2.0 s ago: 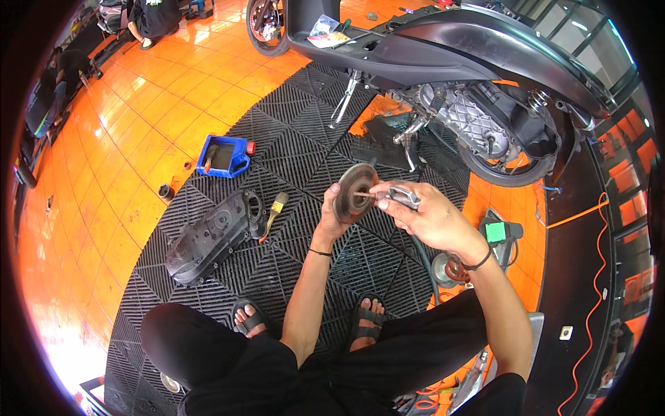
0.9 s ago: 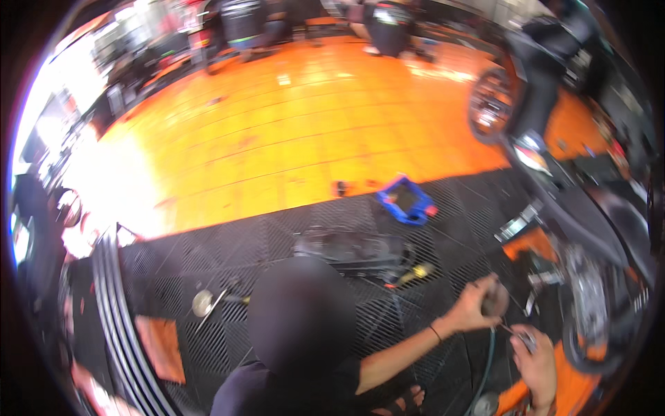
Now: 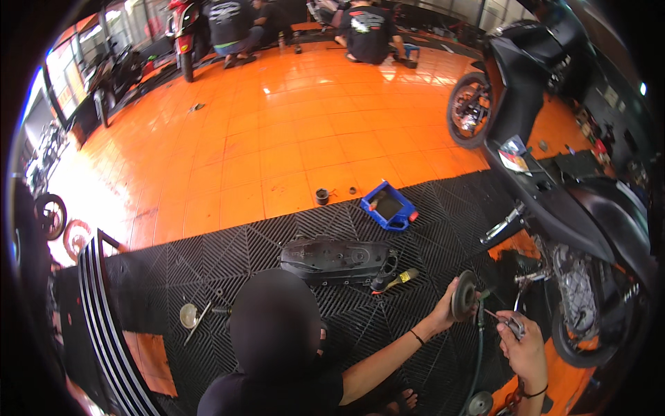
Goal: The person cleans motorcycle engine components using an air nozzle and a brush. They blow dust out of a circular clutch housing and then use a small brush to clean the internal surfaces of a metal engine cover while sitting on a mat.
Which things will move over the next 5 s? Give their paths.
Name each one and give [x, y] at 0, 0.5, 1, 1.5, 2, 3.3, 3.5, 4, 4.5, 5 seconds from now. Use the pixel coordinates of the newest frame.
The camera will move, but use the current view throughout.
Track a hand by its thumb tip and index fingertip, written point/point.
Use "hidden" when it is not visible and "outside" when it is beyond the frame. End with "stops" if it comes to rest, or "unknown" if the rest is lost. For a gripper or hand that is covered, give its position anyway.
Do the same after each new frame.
metal air blow gun with orange hose: [512, 327] [501, 336] [504, 332] [507, 334] [511, 330] [505, 334] [504, 336] [511, 331] [467, 381] [452, 383]
left hand: [451, 276]/[477, 282] [443, 277]/[476, 289] [441, 276]/[479, 285] [441, 275]/[477, 283] [444, 275]/[479, 284] [467, 327]/[469, 279] [464, 329]/[469, 283] [467, 326]/[467, 280] [465, 319]/[458, 275] [470, 324]/[464, 282]
right hand: [499, 329]/[497, 324] [490, 341]/[492, 331] [492, 337]/[491, 330] [495, 335]/[493, 327] [499, 332]/[496, 325] [495, 338]/[498, 329] [494, 340]/[498, 332] [502, 337]/[500, 328] [457, 390]/[454, 388] [444, 390]/[443, 388]

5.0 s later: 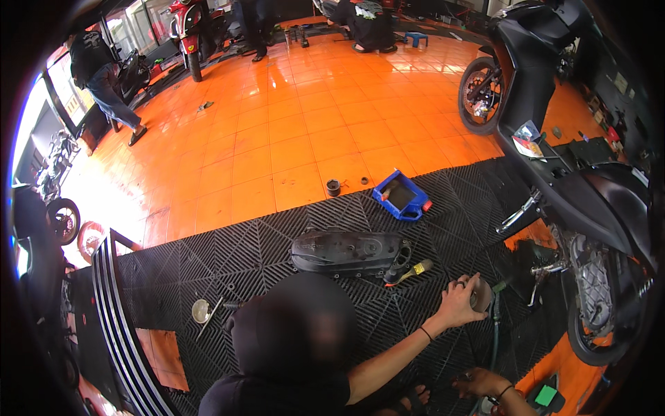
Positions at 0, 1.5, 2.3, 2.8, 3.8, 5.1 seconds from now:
round metal clutch housing: [480, 295] [485, 297] [487, 303] [473, 306] [434, 414] hidden
metal air blow gun with orange hose: [464, 379] hidden hidden hidden hidden [541, 315]
left hand: [484, 317]/[478, 273] [484, 325]/[483, 277] [487, 325]/[482, 278] [476, 323]/[478, 295] [465, 352]/[484, 328] [438, 299]/[441, 288]
right hand: [456, 386]/[456, 384] [477, 381]/[468, 373] [465, 382]/[464, 370] [465, 384]/[463, 377] [529, 187]/[534, 178] [541, 321]/[550, 302]

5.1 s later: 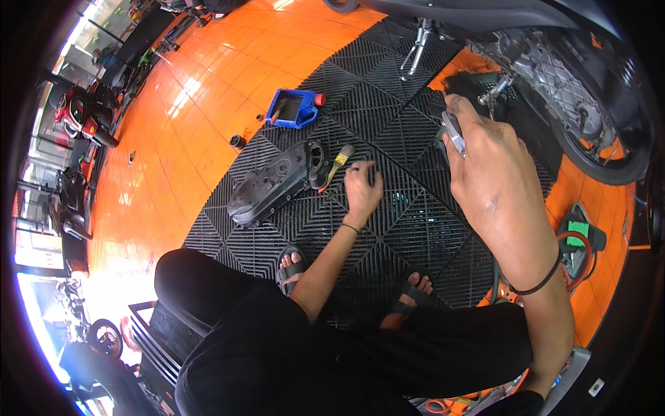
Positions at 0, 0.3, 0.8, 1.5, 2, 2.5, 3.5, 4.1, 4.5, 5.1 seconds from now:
metal air blow gun with orange hose: [454, 131] [424, 134] [362, 131] [311, 149] [299, 159] [331, 180] [331, 186] [343, 191] [341, 191] [346, 174]
long dark metal engine cover: [276, 183] [276, 183] [276, 183] [264, 175] [268, 173] [289, 176] [290, 177] stops
left hand: [380, 176]/[375, 164] [354, 173]/[344, 159] [305, 194]/[294, 162] [271, 189]/[265, 165] [265, 176]/[261, 163] [284, 180]/[283, 164] [288, 184]/[296, 160] [306, 199]/[298, 161] [306, 199]/[298, 161] [298, 196]/[294, 162]
right hand: [458, 139]/[458, 108] [427, 142]/[425, 109] [369, 139]/[366, 114] [304, 159]/[303, 139] [283, 151]/[286, 154] [316, 167]/[317, 172] [323, 175]/[321, 178] [345, 175]/[333, 178] [343, 175]/[331, 182] [350, 158]/[339, 164]

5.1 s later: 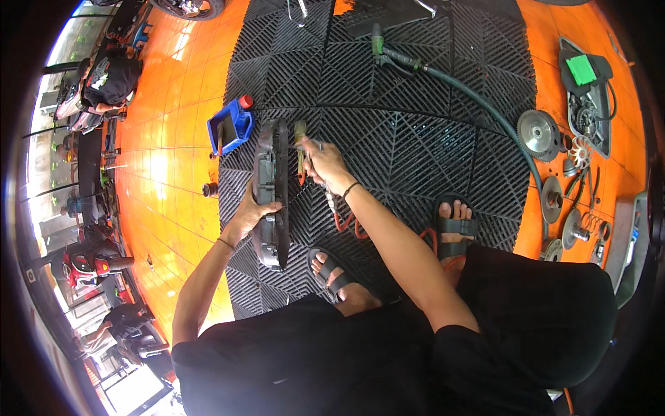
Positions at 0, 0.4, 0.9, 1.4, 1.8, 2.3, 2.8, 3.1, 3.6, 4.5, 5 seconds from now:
metal air blow gun with orange hose: [312, 154] [309, 131] [306, 131] [299, 140] [300, 182] [307, 227] [302, 230] [300, 229] [297, 230] [302, 224] [301, 223]
right hand: [304, 137]/[299, 150] [295, 121]/[300, 141] [292, 123]/[300, 139] [285, 137]/[297, 153] [286, 170]/[286, 183] [296, 214]/[299, 230] [290, 219]/[297, 233] [290, 215]/[293, 228] [285, 222]/[289, 236] [286, 219]/[294, 234] [288, 213]/[298, 233]

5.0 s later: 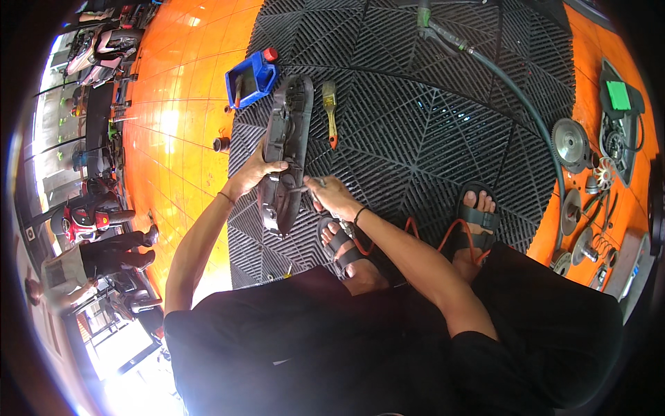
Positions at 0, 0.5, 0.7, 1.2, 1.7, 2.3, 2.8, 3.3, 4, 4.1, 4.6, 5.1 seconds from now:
metal air blow gun with orange hose: [317, 188] [315, 198] [319, 194] [315, 197] [321, 187] [311, 191] [310, 193] [308, 193] [337, 144] [337, 141] [338, 111] [332, 105]
right hand: [305, 177]/[312, 199] [305, 186]/[309, 203] [310, 177]/[313, 195] [304, 184]/[307, 203] [308, 175]/[314, 199] [298, 177]/[310, 201] [296, 180]/[307, 204] [294, 181]/[305, 205] [332, 123]/[325, 148] [332, 117]/[326, 142] [327, 91]/[327, 117] [327, 85]/[323, 111]

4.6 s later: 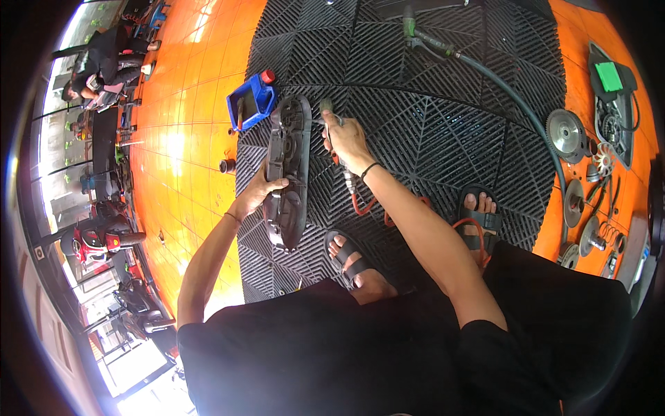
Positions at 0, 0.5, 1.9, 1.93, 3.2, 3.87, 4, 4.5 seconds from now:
metal air blow gun with orange hose: [335, 128] [328, 122] [335, 123] [334, 124] [320, 112] [320, 113] [320, 114] [320, 120]
right hand: [323, 110]/[325, 134] [321, 104]/[320, 129] [324, 108]/[326, 133] [324, 108]/[325, 133] [312, 100]/[325, 122] [309, 109]/[321, 119] [310, 108]/[321, 121] [312, 107]/[318, 127]

